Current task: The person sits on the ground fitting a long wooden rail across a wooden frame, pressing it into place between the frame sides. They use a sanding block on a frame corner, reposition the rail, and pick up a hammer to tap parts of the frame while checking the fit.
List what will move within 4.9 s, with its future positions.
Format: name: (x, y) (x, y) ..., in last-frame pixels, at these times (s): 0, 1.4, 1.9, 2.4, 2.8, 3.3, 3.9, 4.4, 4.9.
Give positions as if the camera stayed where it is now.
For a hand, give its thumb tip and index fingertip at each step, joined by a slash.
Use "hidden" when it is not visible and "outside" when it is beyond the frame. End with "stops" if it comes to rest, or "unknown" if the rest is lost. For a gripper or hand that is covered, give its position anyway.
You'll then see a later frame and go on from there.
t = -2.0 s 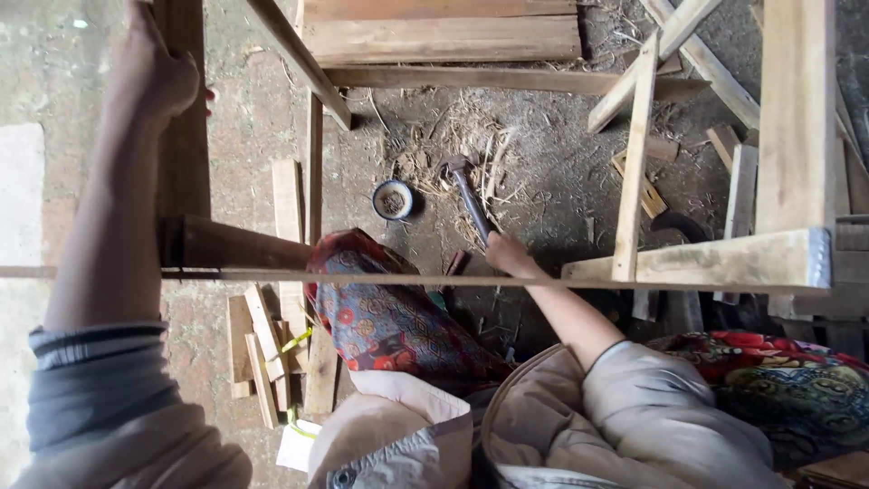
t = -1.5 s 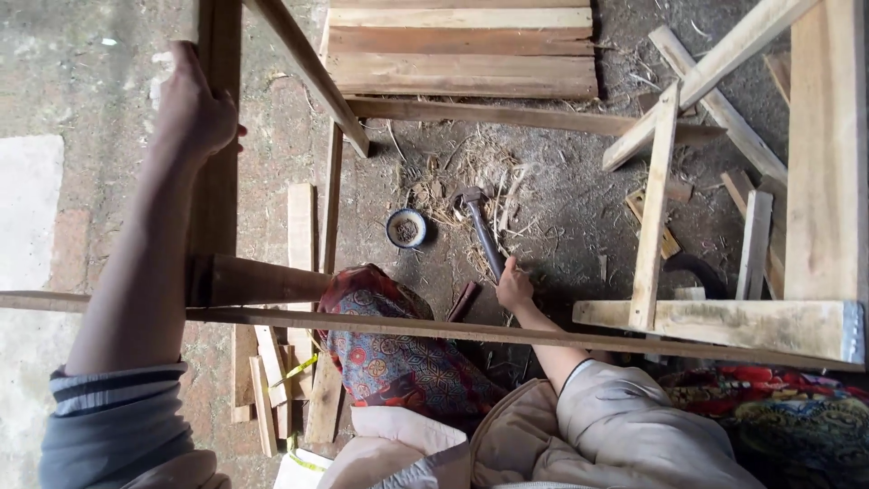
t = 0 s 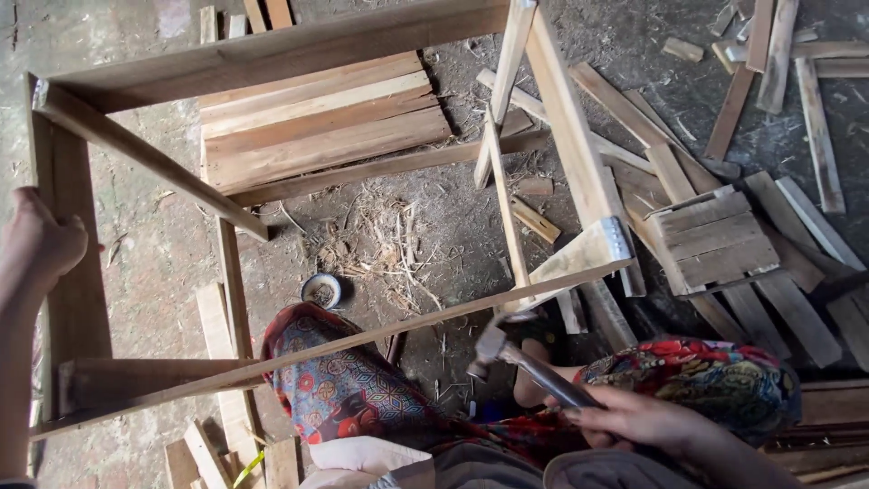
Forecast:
claw hammer: (540, 375) (632, 54) (632, 58) (638, 51) (647, 45) (629, 61) (630, 72) (620, 76) (617, 73)
wooden frame: (333, 204) (355, 200) (354, 195) (351, 189) (355, 184) (350, 183) (351, 182) (349, 187) (355, 190)
long thin wooden rail: (319, 350) (451, 344) (443, 350) (443, 345) stops
left hand: (63, 221)/(29, 200) (520, 44)/(514, 8) (519, 50)/(513, 9) (530, 58)/(517, 7) (530, 55)/(518, 5) (527, 50)/(513, 2) (540, 46)/outside (535, 50)/(530, 6) (538, 51)/(529, 7)
right hand: (577, 415)/(549, 407) (621, 36)/(625, 65) (624, 40)/(627, 69) (625, 36)/(627, 65) (627, 29)/(630, 56) (618, 51)/(619, 75) (614, 76)/(621, 62) (607, 79)/(613, 60) (604, 64)/(604, 58)

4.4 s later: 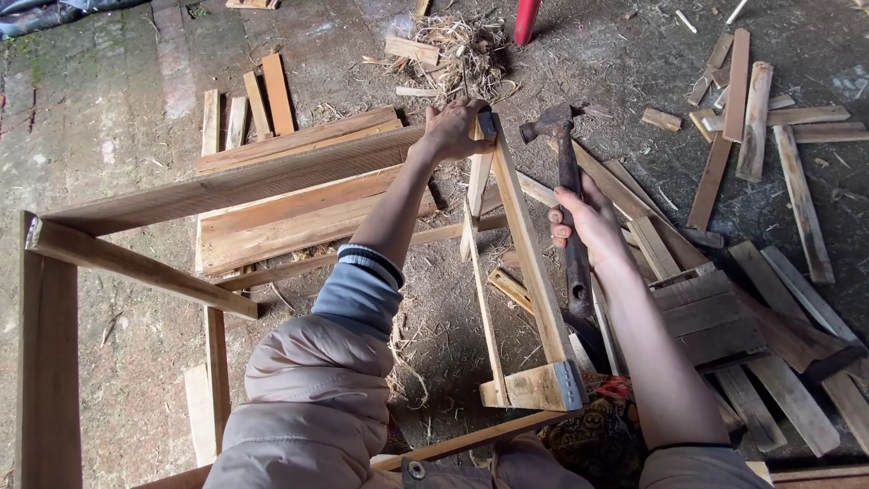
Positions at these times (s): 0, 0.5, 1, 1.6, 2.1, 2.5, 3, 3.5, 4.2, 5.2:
claw hammer: (569, 193) (566, 189) (559, 186) (578, 170) (579, 177) (596, 180) (612, 226) (629, 229) (633, 231) (642, 277)
long thin wooden rail: (394, 462) (398, 463) (403, 460) (385, 456) (368, 452) (354, 449) (354, 449) (252, 451) (230, 467) (249, 463)
left hand: (494, 148)/(488, 106) (496, 150)/(487, 107) (496, 148)/(486, 105) (496, 150)/(485, 109) (488, 146)/(478, 99) (415, 138)/(421, 88) (73, 349)/(17, 298) (56, 369)/(44, 353) (51, 370)/(35, 356) (42, 342)/(26, 328)
right hand: (558, 191)/(565, 169) (555, 177)/(556, 167) (551, 178)/(553, 169) (562, 172)/(563, 162) (563, 184)/(569, 171) (579, 203)/(593, 150) (604, 203)/(604, 202) (614, 215)/(617, 211) (616, 219)/(619, 216) (578, 276)/(576, 265)

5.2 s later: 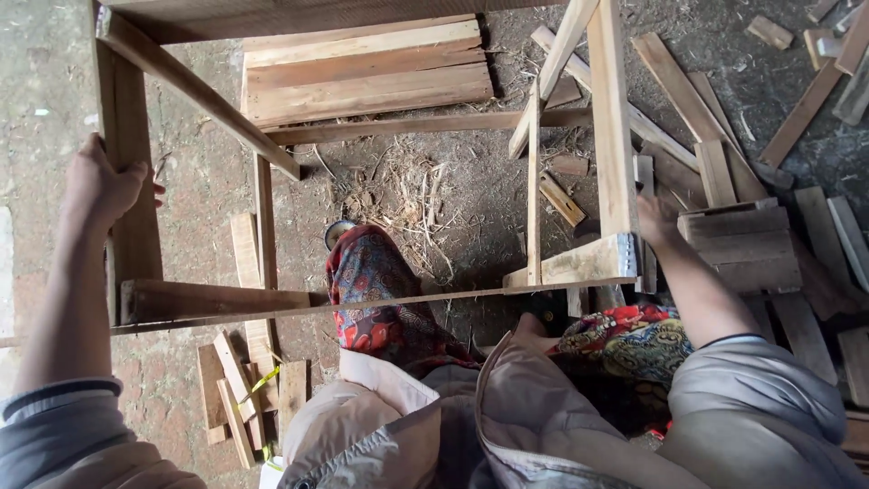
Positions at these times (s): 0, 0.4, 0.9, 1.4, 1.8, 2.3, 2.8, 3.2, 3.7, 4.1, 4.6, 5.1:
claw hammer: (702, 218) (698, 234) hidden hidden hidden (591, 227) stops
wooden frame: (373, 156) (375, 149) (370, 148) (372, 151) (374, 146) (375, 151) (373, 152) (371, 152) (374, 152) (377, 155) (383, 154) (382, 175)
left hand: (138, 170)/(123, 154) (142, 166)/(127, 150) (138, 161)/(124, 146) (145, 164)/(130, 150) (141, 169)/(129, 153) (145, 171)/(133, 155) (154, 161)/(87, 103) (131, 147)/(88, 86) (126, 154)/(81, 91) (127, 155)/(86, 90) (169, 249)/(149, 181) (63, 368)/(43, 363)
right hand: (636, 206)/(635, 196) (659, 236)/(658, 233) (678, 239)/(675, 229) (586, 79)/(641, 22) (579, 95)/(625, 31) (580, 95)/(624, 34) (579, 89)/(629, 25) (579, 75)/(621, 13) (580, 79)/(622, 15) (580, 80)/(623, 17) (681, 139)/(671, 120) (673, 193)/(661, 171)

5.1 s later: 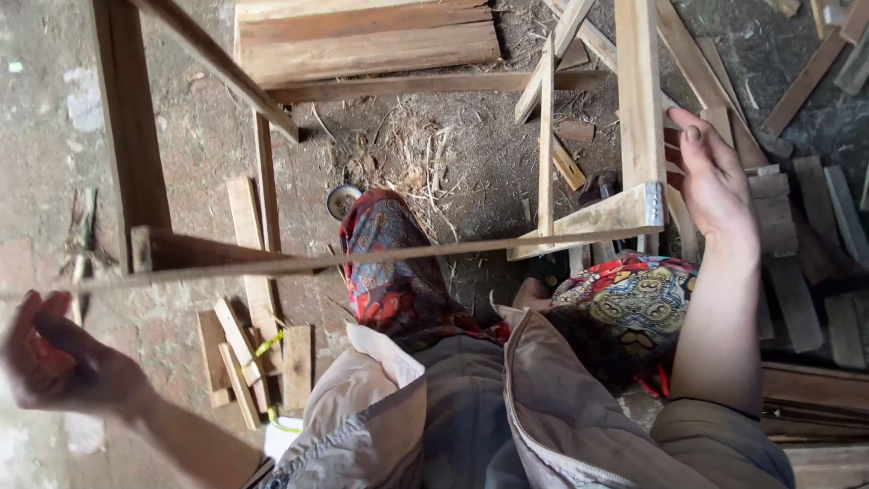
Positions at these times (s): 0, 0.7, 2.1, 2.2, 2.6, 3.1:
wooden frame: (387, 115) (404, 118) (401, 118) (399, 117) (399, 95) (392, 101)
long thin wooden rail: (333, 261) (315, 228) (314, 233) (314, 241) (322, 261) (326, 283)
left hand: (52, 304)/(30, 294) (282, 336)/(280, 329) (256, 265)/(245, 261) (259, 263)/(253, 267) (270, 271)/(270, 275) (273, 260)/(265, 248)
right hand: (690, 135)/(677, 113) (620, 106)/(642, 61) (608, 129)/(623, 88) (608, 131)/(629, 85) (638, 116)/(685, 48) (634, 9)/outside

